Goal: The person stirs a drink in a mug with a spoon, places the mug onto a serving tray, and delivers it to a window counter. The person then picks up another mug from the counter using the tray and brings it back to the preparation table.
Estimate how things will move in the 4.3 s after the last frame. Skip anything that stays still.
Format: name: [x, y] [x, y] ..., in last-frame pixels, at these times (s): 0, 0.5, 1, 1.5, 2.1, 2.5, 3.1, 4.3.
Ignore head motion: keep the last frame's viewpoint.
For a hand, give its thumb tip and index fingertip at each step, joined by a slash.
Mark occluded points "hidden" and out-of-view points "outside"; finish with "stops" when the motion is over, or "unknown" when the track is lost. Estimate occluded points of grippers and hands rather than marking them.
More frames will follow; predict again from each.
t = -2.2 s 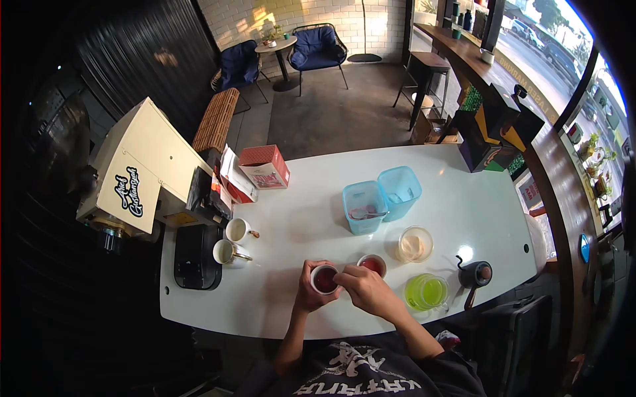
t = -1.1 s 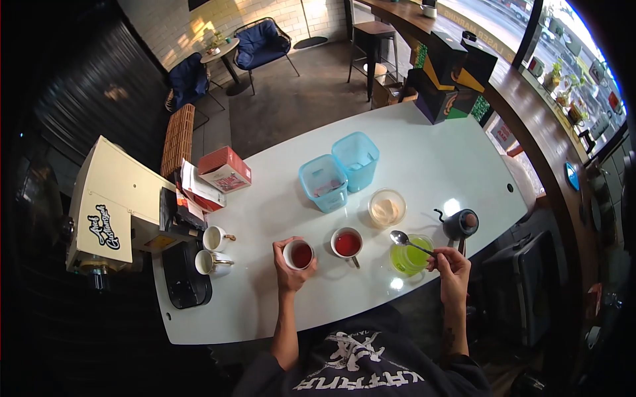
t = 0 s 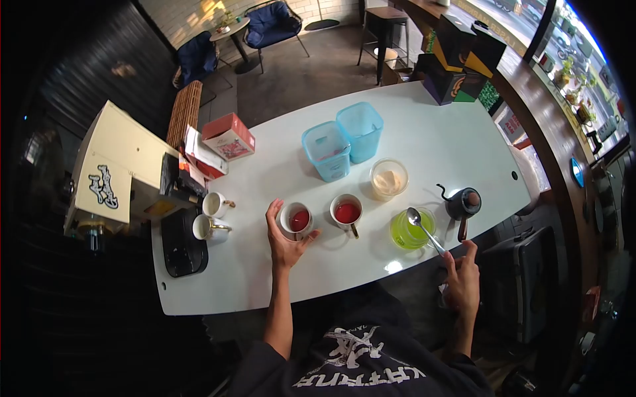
white gold-handled mug of red tea: [296, 220] [290, 232] stops
white gold-handled mug of red tea: [346, 211] [346, 211] [346, 211] [346, 211] [346, 211] [346, 211] [357, 241] outside
round dark serving tray: hidden hidden outside outside outside [331, 360] [337, 362] [283, 396]
left hand: [318, 231]/[279, 201] [255, 345]/[258, 334] outside outside outside outside/[327, 388] [325, 395]/[324, 382] outside
right hand: [447, 255]/[461, 246] [333, 312]/[349, 312] outside outside [360, 389]/[362, 388] [358, 256]/[365, 229] [357, 256]/[364, 261] outside

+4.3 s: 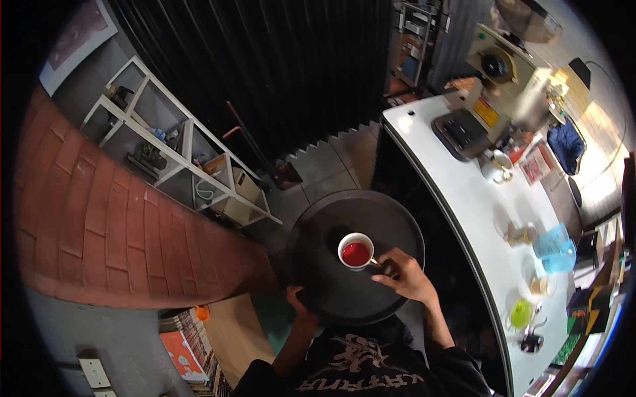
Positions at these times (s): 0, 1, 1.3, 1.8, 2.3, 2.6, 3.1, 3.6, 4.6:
white gold-handled mug of red tea: [356, 252] [315, 93] [341, 75] [388, 48] [441, 56] [473, 61] [516, 82] [557, 118] [609, 206]
round dark serving tray: [356, 258] [309, 80] [342, 64] [396, 43] [448, 49] [477, 52] [521, 73] [562, 109] [613, 198]
left hand: [298, 287]/[300, 283] [274, 94]/[282, 97] [309, 72]/[316, 76] [369, 43]/[373, 48] [430, 48]/[432, 54] [462, 52]/[464, 57] [508, 73]/[509, 79] [553, 109]/[553, 115] [605, 194]/[604, 199]
right hand: [374, 277]/[382, 266] [354, 94]/[357, 98] [378, 81]/[380, 84] [418, 60]/[420, 62] [458, 68]/[460, 71] [486, 74]/[487, 76] [526, 94]/[526, 96] [562, 129]/[562, 132] [610, 221]/[608, 223]

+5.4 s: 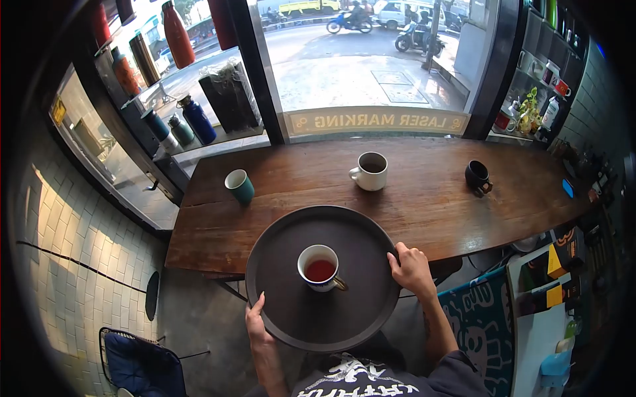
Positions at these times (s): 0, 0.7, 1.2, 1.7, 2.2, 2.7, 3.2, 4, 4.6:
white gold-handled mug of red tea: [319, 269] [325, 256] [332, 249] [336, 244] [346, 236] [387, 162] [385, 166] stops
round dark serving tray: [323, 278] [332, 264] [339, 258] [342, 254] stops
plain white mug: [371, 171] [370, 169] [422, 181] [448, 190] [448, 190] [448, 190] [448, 190] [448, 190] [445, 195]
left hand: [261, 294]/[261, 285] [274, 288]/[275, 280] [280, 284]/[288, 275] [285, 282]/[294, 271] [288, 283]/[295, 275] [292, 283]/[294, 275] [293, 282]/[291, 274] [292, 280]/[292, 274] [282, 289]/[290, 276]
right hand: [391, 252]/[398, 255] [362, 184]/[373, 150] [411, 192]/[425, 170] [422, 199]/[446, 164] [345, 256]/[347, 219] [377, 178]/[387, 153] [376, 175]/[388, 156] [421, 209]/[429, 196] [442, 208]/[436, 217]

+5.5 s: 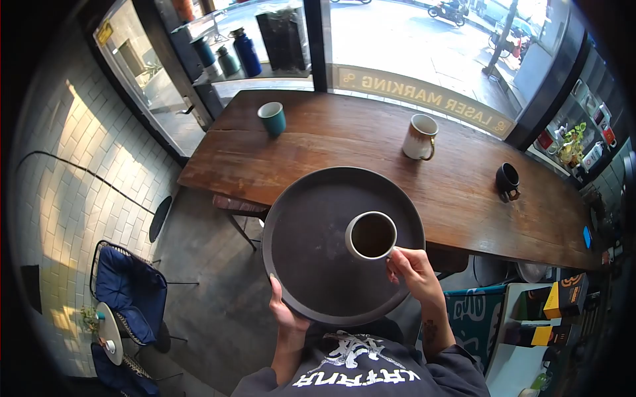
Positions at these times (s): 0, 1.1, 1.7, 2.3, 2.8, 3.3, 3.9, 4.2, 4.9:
round dark serving tray: [343, 246] [194, 340] [227, 296] [250, 304] [247, 301] [250, 312] [215, 362] outside outside
plain white mug: [371, 237] [193, 274] [246, 235] [279, 223] [269, 219] [247, 237] [181, 367] outside outside
left hand: [268, 279]/[292, 260] [191, 382]/[190, 367] [208, 327]/[215, 320] [227, 335]/[237, 330] [227, 334]/[238, 329] [238, 347]/[245, 338] outside/[232, 386] outside outside
right hand: [397, 249]/[386, 267] [214, 271]/[224, 281] [258, 235]/[257, 241] [278, 218]/[287, 219] [272, 220]/[275, 215] [256, 230]/[257, 235] [190, 353]/[201, 351] outside unknown

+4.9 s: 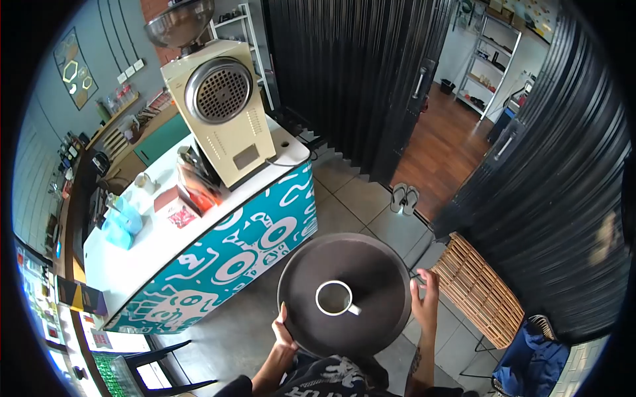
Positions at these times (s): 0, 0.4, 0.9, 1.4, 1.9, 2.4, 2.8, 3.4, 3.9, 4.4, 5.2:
round dark serving tray: [345, 296] [369, 199] [379, 124] [345, 81] [298, 72] [260, 70] [222, 78] [179, 99] [159, 115] stops
plain white mug: [334, 298] [359, 208] [373, 133] [342, 87] [296, 76] [258, 73] [220, 80] [178, 101] [157, 118] [160, 125] [156, 119]
left hand: [279, 305]/[297, 300] [311, 204]/[326, 204] [339, 135]/[346, 136] [320, 89]/[322, 91] [281, 79]/[283, 82] [249, 76]/[250, 79] [211, 84]/[213, 85] [171, 105]/[173, 109] [148, 124]/[153, 127] [151, 136]/[157, 143] [157, 133]/[157, 141]
right hand: [410, 282]/[417, 272] [418, 198]/[417, 202] [414, 121]/[416, 124] [372, 74]/[372, 79] [315, 62]/[316, 65] [270, 61]/[271, 64] [233, 68]/[234, 72] [187, 91]/[189, 93] [168, 104]/[167, 106] [172, 107]/[170, 107] [160, 116]/[162, 117]

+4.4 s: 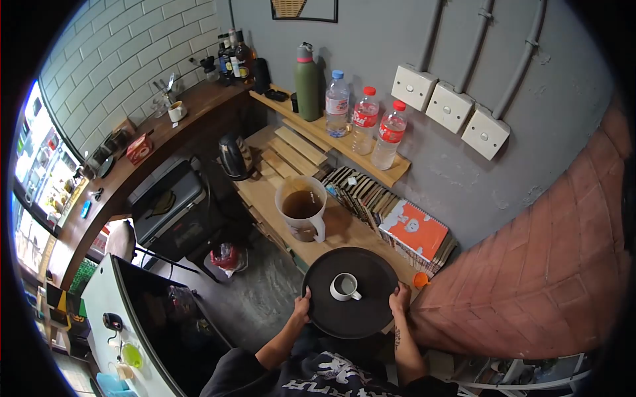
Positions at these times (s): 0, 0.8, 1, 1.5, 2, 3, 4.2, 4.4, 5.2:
round dark serving tray: [351, 293] [360, 278] [355, 280] [355, 280] [355, 280] hidden hidden hidden hidden
plain white mug: [344, 287] [355, 273] [354, 272] [236, 359] outside outside stops
left hand: [308, 285]/[308, 294] [322, 291]/[310, 294] [304, 318]/[305, 317] outside/[228, 391] outside outside outside outside outside
right hand: [398, 289]/[399, 281] [366, 277]/[363, 283] [364, 275]/[361, 281] [251, 353]/[260, 362] outside outside outside outside outside

